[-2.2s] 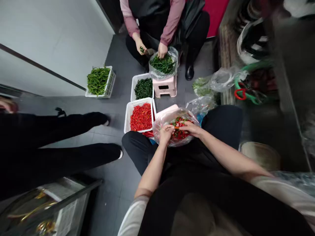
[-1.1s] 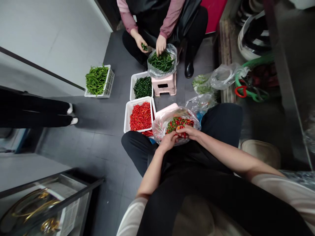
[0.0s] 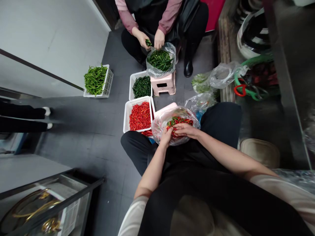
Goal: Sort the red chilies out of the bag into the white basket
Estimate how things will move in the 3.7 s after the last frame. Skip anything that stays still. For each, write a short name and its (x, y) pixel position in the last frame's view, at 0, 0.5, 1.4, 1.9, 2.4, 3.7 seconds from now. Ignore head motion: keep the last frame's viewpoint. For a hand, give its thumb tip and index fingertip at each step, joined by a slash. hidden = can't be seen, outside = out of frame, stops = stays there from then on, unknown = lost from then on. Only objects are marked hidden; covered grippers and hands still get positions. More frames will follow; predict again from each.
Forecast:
handful of red chilies: (170, 130) (169, 133) (172, 134) (172, 134) (173, 137) (164, 128)
left hand: (173, 127)/(173, 128) (172, 127)/(171, 131) (179, 135)/(178, 132) (176, 135)/(176, 132) (180, 138)/(179, 139) (166, 122)/(167, 127)
right hand: (175, 134)/(173, 129) (174, 131)/(179, 136) (174, 133)/(175, 133) stops

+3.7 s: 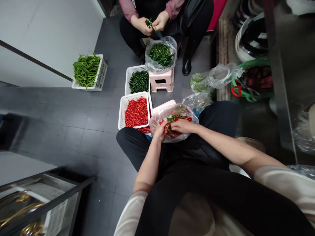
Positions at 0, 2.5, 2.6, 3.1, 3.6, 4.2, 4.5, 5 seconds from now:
handful of red chilies: (164, 125) (158, 125) (146, 121) hidden hidden hidden hidden hidden
left hand: (167, 119)/(166, 124) (163, 125)/(160, 127) (151, 120)/(148, 123) (158, 126)/(158, 123) (177, 133)/(175, 125) (175, 132)/(173, 125) (177, 131)/(177, 126) (180, 132)/(179, 130)
right hand: (173, 128)/(175, 129) (175, 126)/(177, 124) (175, 127)/(175, 125) (174, 124)/(176, 127) (176, 128)/(177, 130) (176, 126)/(175, 128) (178, 125)/(178, 125) (179, 123)/(180, 124)

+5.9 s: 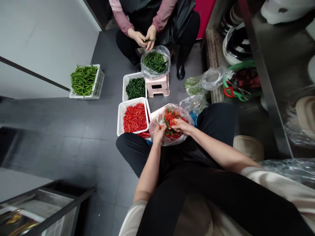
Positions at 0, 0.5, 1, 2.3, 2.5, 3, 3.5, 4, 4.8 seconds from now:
right hand: (171, 128)/(171, 124) (171, 126)/(171, 124) (168, 126)/(170, 124) (167, 129)/(169, 126) (169, 128)/(170, 126) (169, 129)/(169, 131) stops

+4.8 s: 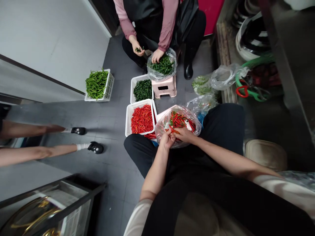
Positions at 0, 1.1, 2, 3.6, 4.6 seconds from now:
handful of red chilies: (170, 131) (171, 129) (166, 129) (133, 121) hidden
left hand: (172, 129)/(173, 127) (174, 124)/(174, 127) (165, 123)/(168, 126) (136, 120)/(131, 118) (185, 130)/(185, 130)
right hand: (174, 134)/(177, 135) (174, 132)/(179, 139) (176, 127)/(175, 125) (184, 124)/(184, 122) (183, 127)/(183, 130)

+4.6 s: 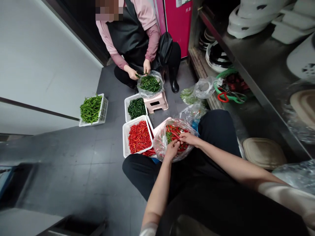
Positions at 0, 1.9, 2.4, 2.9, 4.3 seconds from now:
handful of red chilies: (176, 142) (168, 145) (165, 145) (162, 145) hidden
left hand: (181, 141)/(181, 142) (174, 143)/(173, 145) unknown
right hand: (179, 139)/(180, 141) (177, 137)/(179, 143) (174, 145)/(179, 146) (173, 143)/(174, 146) (180, 137)/(182, 141)

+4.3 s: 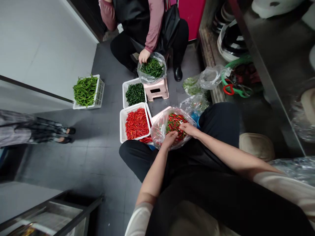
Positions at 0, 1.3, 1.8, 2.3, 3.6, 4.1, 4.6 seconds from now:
handful of red chilies: hidden (169, 137) (170, 135) hidden (170, 133) (172, 135) (176, 136)
right hand: (179, 127)/(181, 131) (174, 140)/(180, 141) (176, 131)/(179, 134) (172, 128)/(171, 122) (174, 129)/(178, 131) unknown

